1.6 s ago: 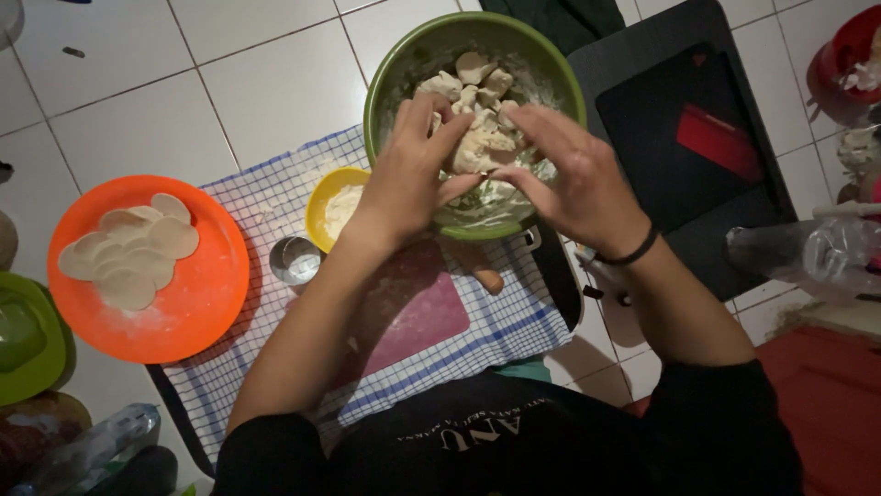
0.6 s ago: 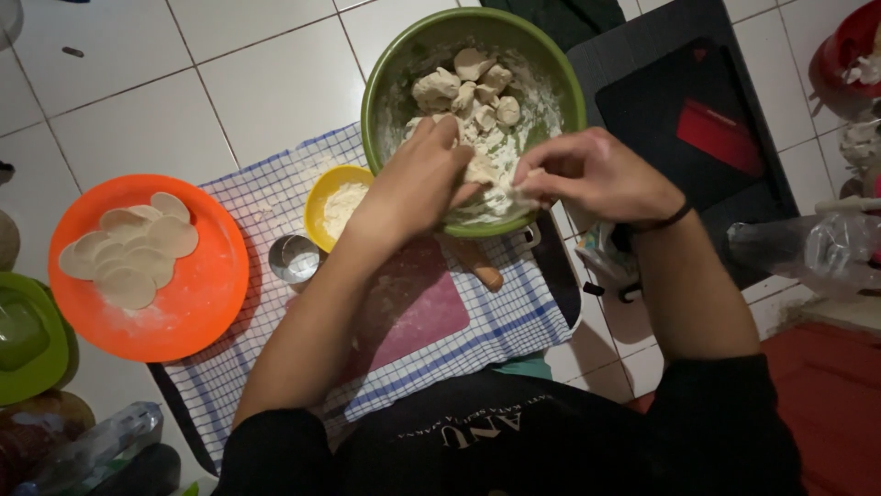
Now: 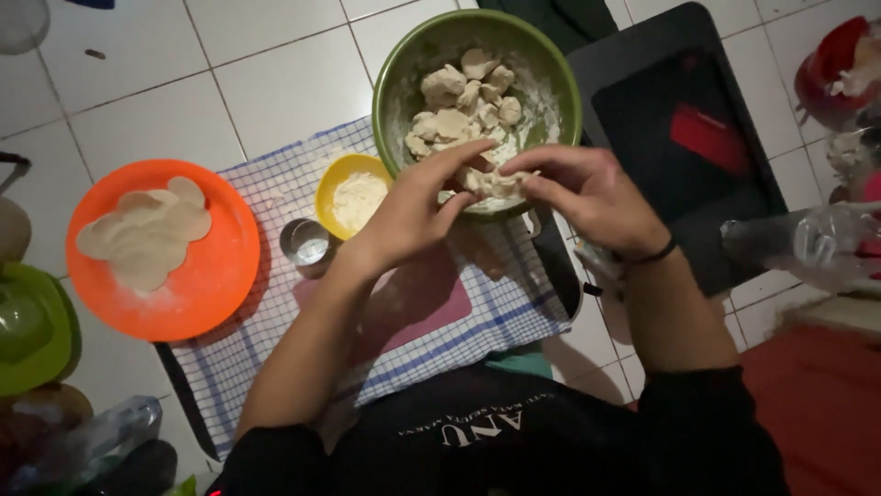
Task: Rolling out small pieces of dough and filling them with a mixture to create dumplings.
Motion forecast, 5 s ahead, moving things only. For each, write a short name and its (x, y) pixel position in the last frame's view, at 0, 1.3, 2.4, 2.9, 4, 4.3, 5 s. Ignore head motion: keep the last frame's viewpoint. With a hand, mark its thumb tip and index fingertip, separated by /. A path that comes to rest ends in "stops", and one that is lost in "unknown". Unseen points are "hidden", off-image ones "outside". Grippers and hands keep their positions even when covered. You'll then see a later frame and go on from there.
small piece of dough: (493, 183) (398, 286) hidden hidden hidden hidden (405, 273)
left hand: (476, 198)/(491, 135) (399, 302)/(395, 271) (370, 279)/(366, 281) (360, 275)/(371, 283) (357, 256)/(364, 254) (359, 260)/(360, 247) (352, 260)/(352, 235)
right hand: (525, 188)/(506, 173) (421, 278)/(417, 241) (415, 245)/(399, 278) (394, 267)/(383, 267) (375, 286)/(357, 267) (385, 288)/(379, 302) (397, 260)/(387, 246)

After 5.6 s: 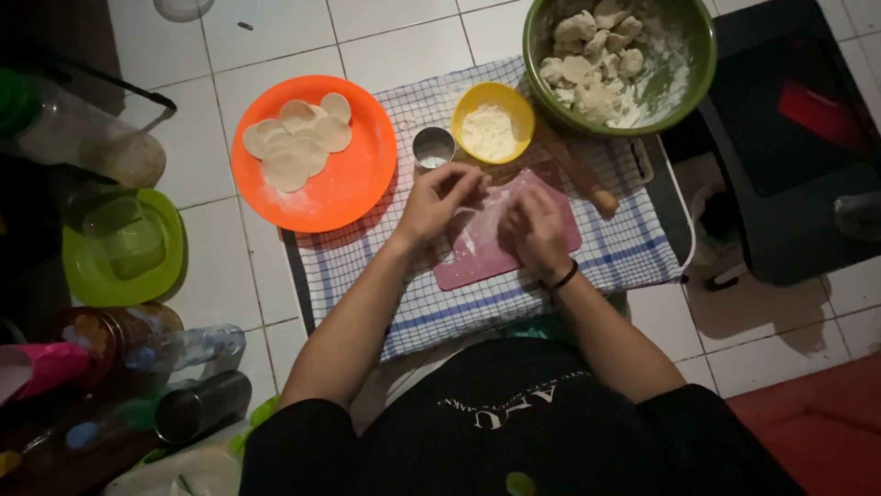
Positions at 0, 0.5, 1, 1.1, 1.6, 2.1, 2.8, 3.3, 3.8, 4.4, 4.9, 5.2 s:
right hand: (523, 189)/(519, 210) (499, 195)/(490, 171) (536, 196)/(526, 243) (535, 193)/(535, 229) (493, 211)/(489, 190) (501, 200)/(497, 171) (534, 180)/(510, 201) (502, 199)/(493, 182) (555, 177)/(532, 224) (486, 214)/(488, 172) (501, 199)/(498, 162) (511, 202)/(508, 202)

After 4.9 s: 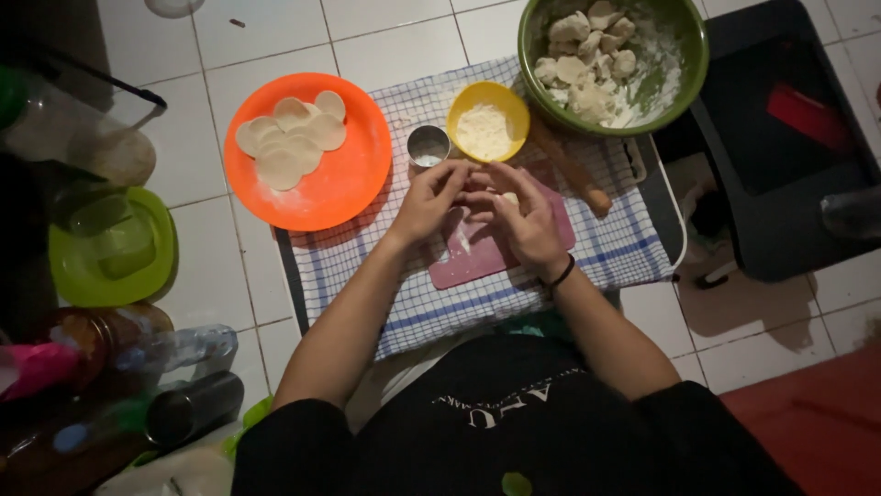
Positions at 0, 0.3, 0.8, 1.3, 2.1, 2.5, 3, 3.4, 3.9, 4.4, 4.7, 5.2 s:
small piece of dough: (509, 201) hidden hidden hidden hidden (493, 213) (500, 216) (499, 212) (497, 206) (496, 201) hidden hidden
right hand: (497, 197)/(494, 161) (507, 201)/(504, 201) (502, 191)/(503, 172) (513, 184)/(502, 185) (524, 199)/(522, 235) (474, 226)/(479, 198) (467, 223)/(468, 207) (490, 207)/(474, 192) (529, 200)/(531, 238) (493, 204)/(490, 182) (505, 194)/(497, 171) (505, 190)/(497, 181)

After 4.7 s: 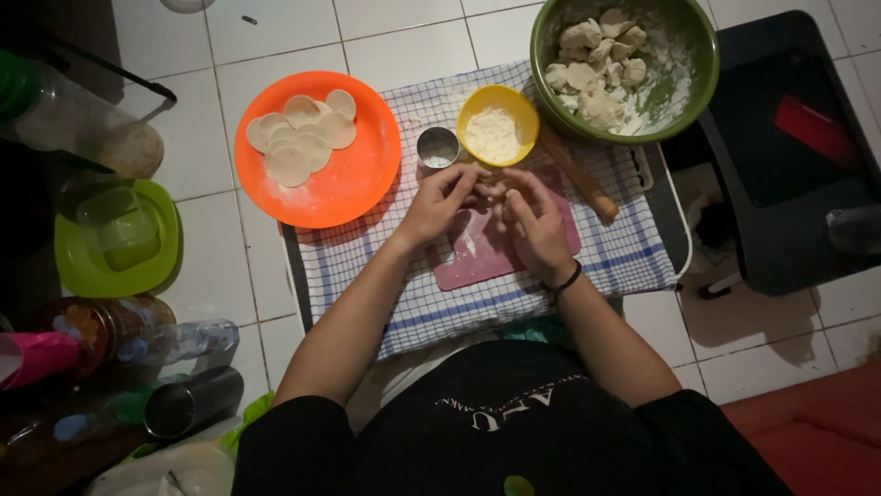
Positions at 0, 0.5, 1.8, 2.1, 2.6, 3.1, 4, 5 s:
small piece of dough: hidden hidden (500, 201) (521, 203) (519, 209) hidden hidden (490, 119)
right hand: (514, 195)/(507, 172) (514, 191)/(506, 182) (514, 197)/(500, 183) (555, 174)/(508, 199) (498, 204)/(488, 189) (518, 198)/(505, 220) (493, 193)/(497, 177) (496, 130)/(495, 111)

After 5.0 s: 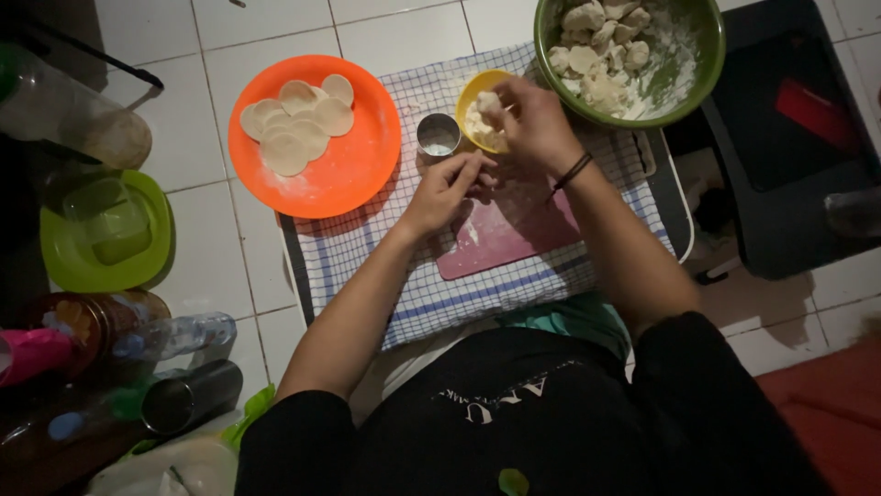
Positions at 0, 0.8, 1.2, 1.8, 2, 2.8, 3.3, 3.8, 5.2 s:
small piece of dough: (489, 103) (492, 112) (480, 110) (508, 131) (513, 189) (507, 198) (532, 162) (490, 120) (509, 190)
round metal dough cutter: (438, 135) (438, 135) (438, 135) (438, 135) (438, 135) (438, 135) (438, 135) (438, 135) (423, 121)
left hand: (476, 162)/(494, 168) (474, 163)/(493, 166) (476, 164)/(493, 168) (475, 160)/(491, 160) (463, 152)/(484, 156) (469, 154)/(489, 156) (467, 154)/(487, 156) (470, 157)/(489, 160) (428, 146)/(436, 145)
right hand: (495, 114)/(494, 94) (479, 112)/(481, 100) (484, 125)/(479, 105) (491, 140)/(491, 125) (501, 180)/(498, 201) (496, 206)/(487, 194) (508, 181)/(518, 145) (495, 134)/(496, 113) (496, 203)/(491, 181)

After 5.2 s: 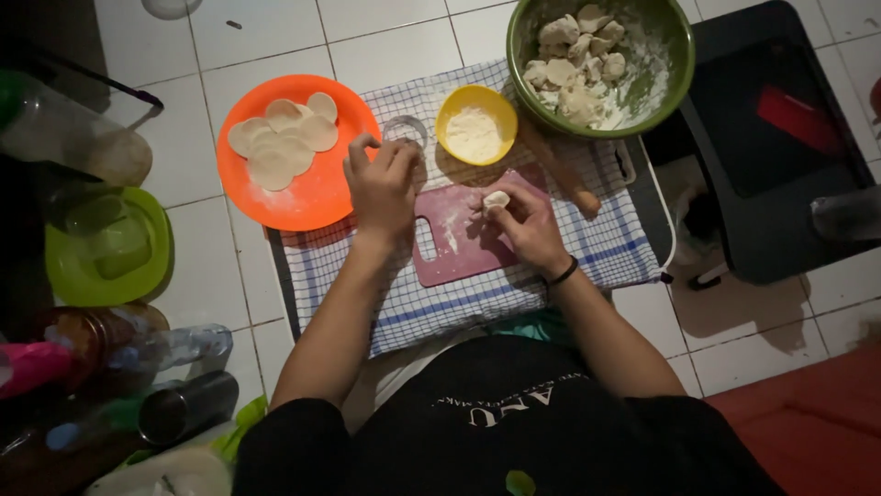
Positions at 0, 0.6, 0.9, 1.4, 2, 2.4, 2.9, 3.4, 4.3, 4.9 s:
left hand: (414, 159)/(422, 157) (457, 163)/(457, 153) (464, 172)/(453, 165) (467, 186)/(465, 169) (455, 167)/(465, 158) (439, 162)/(464, 166) stops
right hand: (483, 212)/(478, 191) (479, 215)/(478, 189) (472, 219)/(480, 180) (470, 221)/(480, 182) (496, 214)/(484, 202) (490, 207)/(486, 211) (496, 208)/(484, 200) (494, 210)/(483, 188) (486, 218)/(487, 173) (481, 217)/(482, 187)

